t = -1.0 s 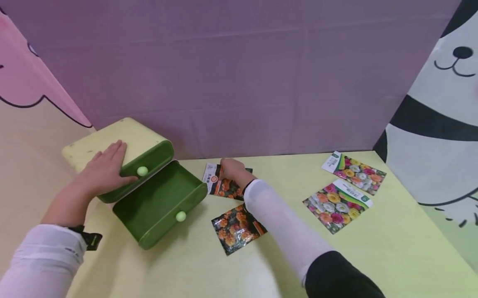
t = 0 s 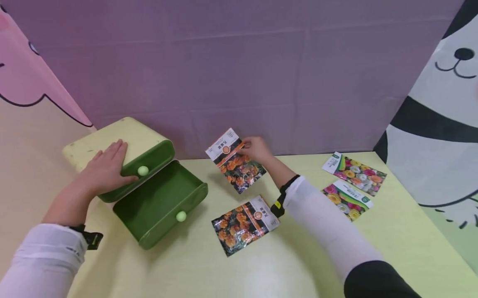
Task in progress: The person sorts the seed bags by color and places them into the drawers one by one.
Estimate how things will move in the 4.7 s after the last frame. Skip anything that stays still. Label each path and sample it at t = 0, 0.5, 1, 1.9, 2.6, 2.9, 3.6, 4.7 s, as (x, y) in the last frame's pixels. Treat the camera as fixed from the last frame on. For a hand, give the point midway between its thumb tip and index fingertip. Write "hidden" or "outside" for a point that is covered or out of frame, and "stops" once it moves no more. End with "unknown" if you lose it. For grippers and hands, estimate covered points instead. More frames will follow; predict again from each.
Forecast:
orange marigold seed packet: (236, 161) (241, 159) (241, 163) (228, 160) (224, 170) (223, 170) (211, 174) (180, 195)
right hand: (240, 147) (249, 145) (250, 148) (240, 147) (234, 154) (233, 155) (235, 155) (240, 212)

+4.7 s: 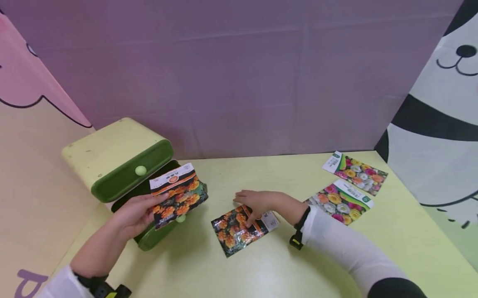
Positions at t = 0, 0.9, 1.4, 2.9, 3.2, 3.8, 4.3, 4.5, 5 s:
orange marigold seed packet: (178, 195) (160, 190) (159, 194) (160, 196) (164, 194) (155, 196) stops
orange marigold seed packet: (244, 226) (244, 225) (245, 226) (253, 208) (255, 196) (247, 170) (245, 181) (241, 185) (238, 192)
left hand: (172, 196) (147, 192) (152, 193) (153, 184) (161, 181) (187, 167) (213, 174) (221, 178) (227, 187)
right hand: (239, 212) (240, 217) (241, 218) (251, 194) (257, 184) (262, 166) (260, 175) (258, 180) (254, 187)

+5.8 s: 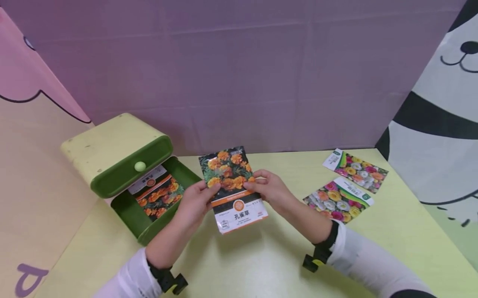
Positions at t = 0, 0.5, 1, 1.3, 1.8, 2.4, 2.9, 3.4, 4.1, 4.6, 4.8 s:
orange marigold seed packet: (233, 190) (206, 181) (181, 191) (173, 191) (172, 196) (162, 190) (161, 193) (160, 194) stops
left hand: (221, 184) (193, 174) (166, 182) (158, 186) (158, 191) (143, 186) (146, 185) (139, 186) (134, 154) (112, 138) (114, 141)
right hand: (248, 183) (243, 180) (216, 213) (201, 217) (191, 215) (186, 213) (183, 216) stops

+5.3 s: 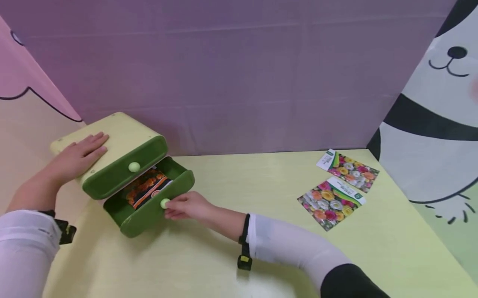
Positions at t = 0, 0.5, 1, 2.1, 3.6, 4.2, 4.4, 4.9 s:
green middle drawer with knob: (152, 202) (140, 192) (139, 189) (131, 194) hidden hidden hidden hidden
green top drawer with knob: (126, 167) (126, 167) (126, 167) (126, 168) (140, 180) (143, 182) stops
right hand: (166, 207) (149, 192) (148, 188) (132, 169) (159, 190) (166, 197) (168, 200) (171, 203)

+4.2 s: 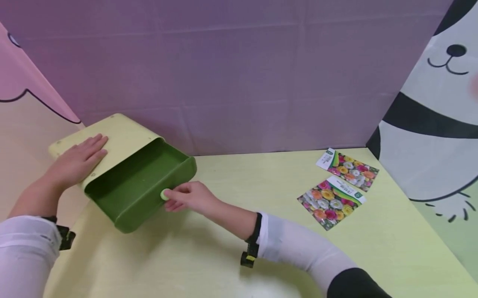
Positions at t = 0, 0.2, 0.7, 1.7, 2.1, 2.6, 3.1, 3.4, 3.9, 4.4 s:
right hand: (166, 198) (168, 201) (171, 204) (220, 182) (278, 169) (319, 182) (324, 198) stops

